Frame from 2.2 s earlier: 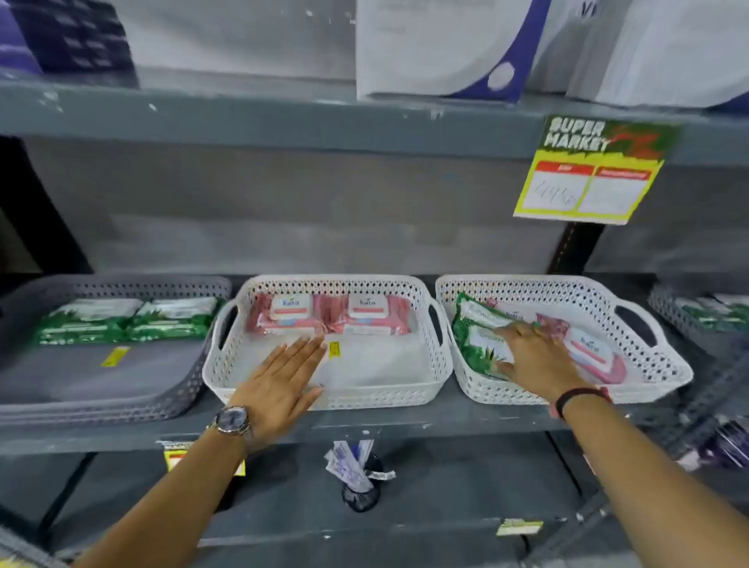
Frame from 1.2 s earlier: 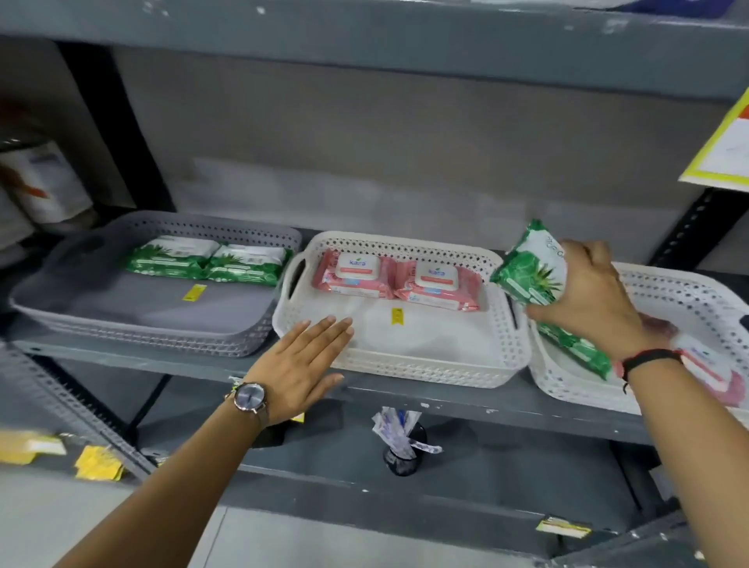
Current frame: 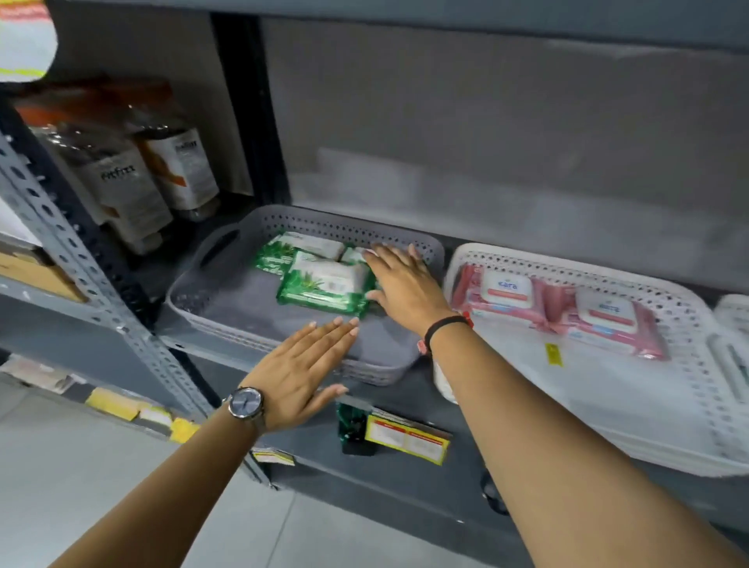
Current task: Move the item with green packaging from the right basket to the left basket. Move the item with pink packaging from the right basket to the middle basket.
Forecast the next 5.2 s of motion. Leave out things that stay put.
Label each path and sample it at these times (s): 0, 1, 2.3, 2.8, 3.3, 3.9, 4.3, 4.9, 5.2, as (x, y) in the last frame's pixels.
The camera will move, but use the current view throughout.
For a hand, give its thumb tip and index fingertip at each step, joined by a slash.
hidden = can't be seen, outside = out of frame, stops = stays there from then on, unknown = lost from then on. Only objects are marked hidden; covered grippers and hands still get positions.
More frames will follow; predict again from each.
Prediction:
green wipes pack: hidden outside (369, 275) (382, 285) stops
pink Kara wipes pack: outside outside outside outside outside outside (553, 314) (553, 339) (553, 339)
left hand: (354, 367)/(345, 328) (580, 439)/(552, 386) (338, 353)/(327, 324) (553, 408)/(523, 362) (615, 436)/(583, 380) (586, 427)/(559, 374) (535, 410)/(502, 364) (539, 411)/(505, 362) (535, 414)/(496, 366)
right hand: (370, 286)/(364, 242) outside (360, 314)/(378, 254) (668, 294)/(652, 265) outside outside (547, 341)/(544, 270) outside outside

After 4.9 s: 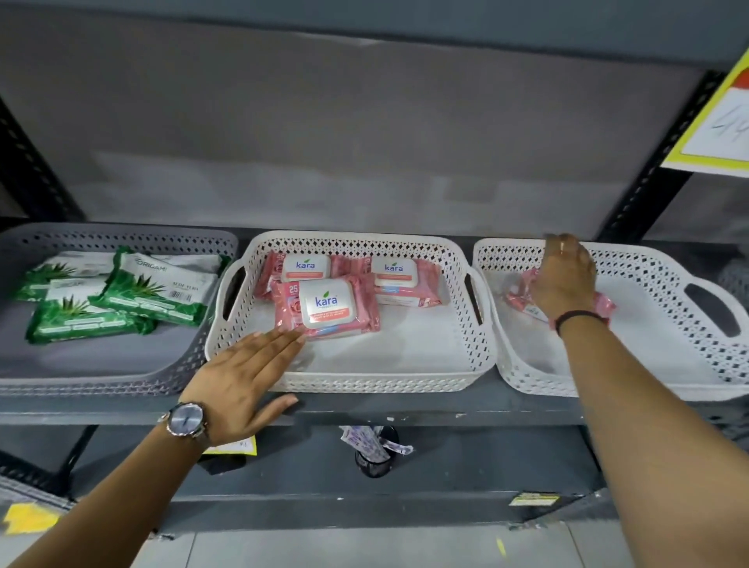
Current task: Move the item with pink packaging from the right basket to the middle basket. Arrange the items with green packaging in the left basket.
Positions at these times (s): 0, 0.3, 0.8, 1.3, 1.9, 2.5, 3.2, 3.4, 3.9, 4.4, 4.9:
green wipes pack: (84, 312) (84, 312) (84, 312) (84, 312) (84, 312) (84, 312) (84, 312) (84, 312) (84, 312) (84, 312) (100, 305)
pink Kara wipes pack: (326, 306) (326, 306) (326, 306) (326, 306) (315, 308) (307, 321) (302, 317) stops
pink Kara wipes pack: (556, 299) (555, 298) (555, 305) (460, 228) (409, 309) (397, 320) (392, 318) stops
left hand: (303, 376)/(289, 338) (302, 379)/(284, 343) (303, 379)/(286, 342) (301, 380)/(287, 343) (320, 328)/(314, 278) (293, 331)/(313, 287) (311, 330)/(308, 281) (318, 310)/(307, 272) (320, 291)/(308, 264) (303, 277)/(296, 248) (92, 309)/(87, 260)
right hand: (545, 279)/(551, 235) (545, 330)/(561, 274) (558, 322)/(560, 288) (450, 260)/(468, 200) (422, 336)/(416, 277) (403, 335)/(397, 292) (395, 336)/(392, 292) (391, 307)/(399, 274) (376, 288)/(390, 265) (365, 276)/(380, 251) (135, 318)/(145, 254)

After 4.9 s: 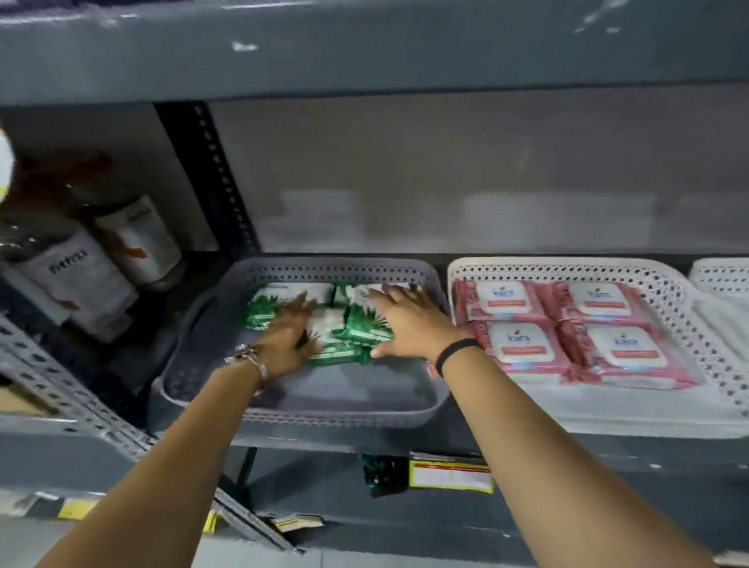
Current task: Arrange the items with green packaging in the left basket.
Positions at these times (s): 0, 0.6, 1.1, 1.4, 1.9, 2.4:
green wipes pack: (328, 336) (289, 347) stops
green wipes pack: (380, 319) (369, 348) stops
left hand: (322, 340)/(311, 293) (281, 372)/(302, 307) (306, 352)/(303, 312) (307, 353)/(304, 311) (304, 308)/(295, 281) (305, 312)/(299, 286)
right hand: (370, 350)/(367, 287) (368, 379)/(353, 315) (360, 370)/(363, 318) (350, 368)/(363, 317) (342, 310)/(358, 284) (343, 313)/(356, 290)

